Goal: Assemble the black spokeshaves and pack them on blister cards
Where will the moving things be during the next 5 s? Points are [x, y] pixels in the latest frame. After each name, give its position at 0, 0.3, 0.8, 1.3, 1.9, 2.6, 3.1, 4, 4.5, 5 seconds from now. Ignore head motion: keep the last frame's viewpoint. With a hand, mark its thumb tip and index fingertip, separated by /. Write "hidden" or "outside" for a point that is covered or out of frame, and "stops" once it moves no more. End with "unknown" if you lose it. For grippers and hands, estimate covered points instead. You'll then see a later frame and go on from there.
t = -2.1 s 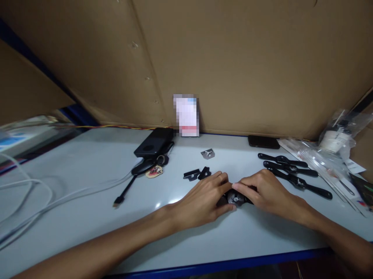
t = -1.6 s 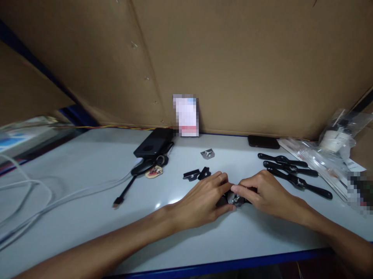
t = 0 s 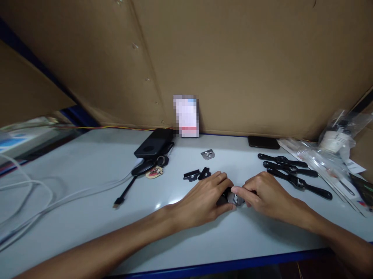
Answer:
black cap plate: [204, 173] [204, 173] [204, 173] [204, 173] [204, 173] [204, 173] [204, 173] [204, 173] [203, 173] [236, 185]
right hand: [232, 186]/[249, 206] [234, 194]/[237, 192] [232, 191]/[241, 206] [230, 195]/[244, 210] [236, 194]/[236, 198] [234, 194]/[234, 192] [235, 195]/[235, 194] [245, 170]/[241, 170] [206, 176]/[204, 170] [241, 183]/[246, 181]

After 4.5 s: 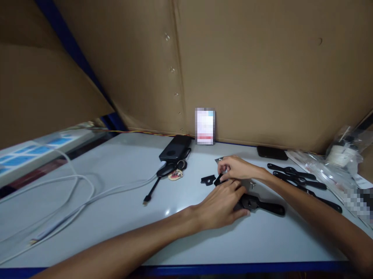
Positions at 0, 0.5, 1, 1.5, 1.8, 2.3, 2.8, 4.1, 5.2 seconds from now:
black cap plate: [220, 178] [252, 190] [250, 200] [251, 204] stops
small silver screw: [252, 184] [252, 184] [252, 184] [252, 186] [257, 187] [264, 188] [250, 202] hidden [250, 207]
right hand: [220, 181]/[219, 176] [255, 190]/[259, 189] [252, 201]/[254, 201] [253, 186]/[251, 187] [257, 185]/[255, 186] [262, 182]/[260, 187] [249, 202]/[256, 203] [248, 200]/[250, 208] [248, 203]/[247, 206]

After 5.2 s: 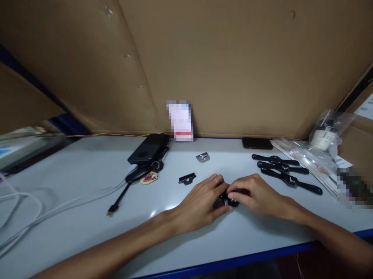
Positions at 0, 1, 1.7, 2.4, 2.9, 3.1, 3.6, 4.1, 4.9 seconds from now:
right hand: [229, 198]/[227, 201] [231, 200]/[231, 206] [234, 205]/[229, 203] [233, 201]/[229, 197] [231, 190]/[242, 201] [236, 180]/[246, 193] [233, 188]/[244, 199] [236, 179]/[248, 191] [234, 183]/[242, 197]

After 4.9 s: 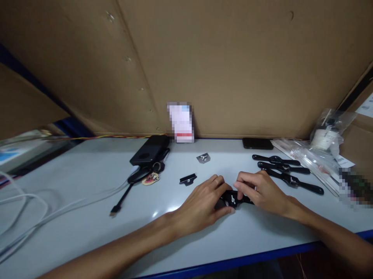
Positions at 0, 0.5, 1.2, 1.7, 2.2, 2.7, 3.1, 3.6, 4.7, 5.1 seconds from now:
black spokeshave body: [233, 198] [233, 199] [257, 178] [261, 177] [255, 178] [257, 178] [249, 179] [247, 179] [245, 180] [245, 168]
black cap plate: [233, 198] [233, 198] [250, 185] [261, 176] [259, 177] [257, 177] [249, 178] [247, 179] [244, 179] [246, 173]
small silver screw: [233, 199] [234, 200] [250, 187] [261, 178] [260, 179] [258, 179] [250, 180] [249, 180] hidden hidden
left hand: [232, 209]/[230, 196] [232, 209]/[230, 197] [195, 156]/[205, 149] [228, 196]/[241, 186] [230, 200]/[241, 189] [227, 195]/[236, 187] [225, 191]/[235, 177] [225, 192]/[234, 178] [226, 191]/[235, 179] [224, 189]/[232, 171]
right hand: [234, 183]/[242, 197] [232, 192]/[238, 197] [254, 158]/[255, 166] [278, 158]/[278, 160] [257, 172]/[251, 171] [267, 177]/[261, 170] [256, 184]/[255, 179] [255, 184]/[253, 182] [246, 183]/[250, 182] [247, 166]/[249, 164]

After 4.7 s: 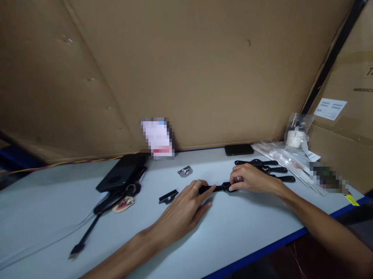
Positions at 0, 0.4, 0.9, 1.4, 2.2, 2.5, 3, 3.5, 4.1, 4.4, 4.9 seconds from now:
black spokeshave body: [228, 187] [228, 175] stops
black spokeshave body: [256, 162] [256, 162] [256, 162] [258, 162] [190, 207] [190, 209] [195, 204] [195, 204] [195, 204] [198, 202] [204, 202]
steel spokeshave blade: [185, 171] [185, 171] [185, 171] [185, 171] [185, 171] [185, 171] [185, 171] [185, 172] [204, 181] [211, 179] [214, 180]
black cap plate: [227, 186] [229, 180] [230, 173] [230, 173] [230, 173] [230, 173] [230, 173] hidden hidden hidden hidden
black cap plate: [168, 197] [168, 197] [168, 197] [168, 197] [168, 197] [168, 197] [177, 190] [220, 181] [220, 178] hidden hidden
left hand: [209, 201]/[218, 188] [207, 200]/[214, 180] [209, 201]/[215, 187] [209, 201]/[215, 190] [148, 154]/[158, 150] [150, 154]/[158, 150] [154, 157]/[164, 152] [174, 179]/[191, 168] [199, 185]/[203, 182] [203, 204]/[198, 203] [207, 208]/[210, 194]
right hand: [229, 190]/[233, 188] [229, 173]/[231, 170] [273, 171]/[273, 170] [271, 164]/[264, 163] [207, 208]/[215, 210] [204, 205]/[207, 204] [181, 194]/[177, 190] [222, 180]/[222, 183] [216, 176]/[213, 171] [217, 178]/[211, 181] [214, 186]/[213, 176]

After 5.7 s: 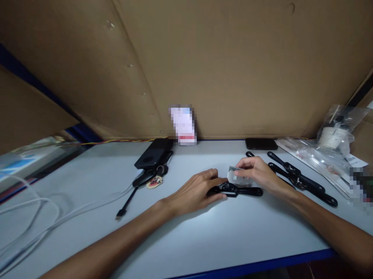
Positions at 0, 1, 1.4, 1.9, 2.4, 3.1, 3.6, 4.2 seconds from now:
black spokeshave body: [228, 189] [209, 213] [208, 212] [210, 192] [209, 187] [215, 189] [225, 190] [231, 196]
steel spokeshave blade: [235, 174] [241, 160] [242, 159] [239, 164] [239, 164] [242, 161] [237, 170] [234, 178]
left hand: [226, 195]/[228, 184] [210, 196]/[218, 199] [210, 199]/[235, 201] [217, 176]/[209, 188] [217, 188]/[207, 184] [209, 192]/[207, 201] [226, 198]/[222, 189] [227, 201]/[222, 192]
right hand: [233, 174]/[236, 174] [242, 159]/[247, 156] [243, 158]/[247, 156] [242, 161]/[239, 160] [242, 160]/[239, 159] [244, 158]/[241, 156] [238, 167]/[235, 164] [237, 174]/[232, 171]

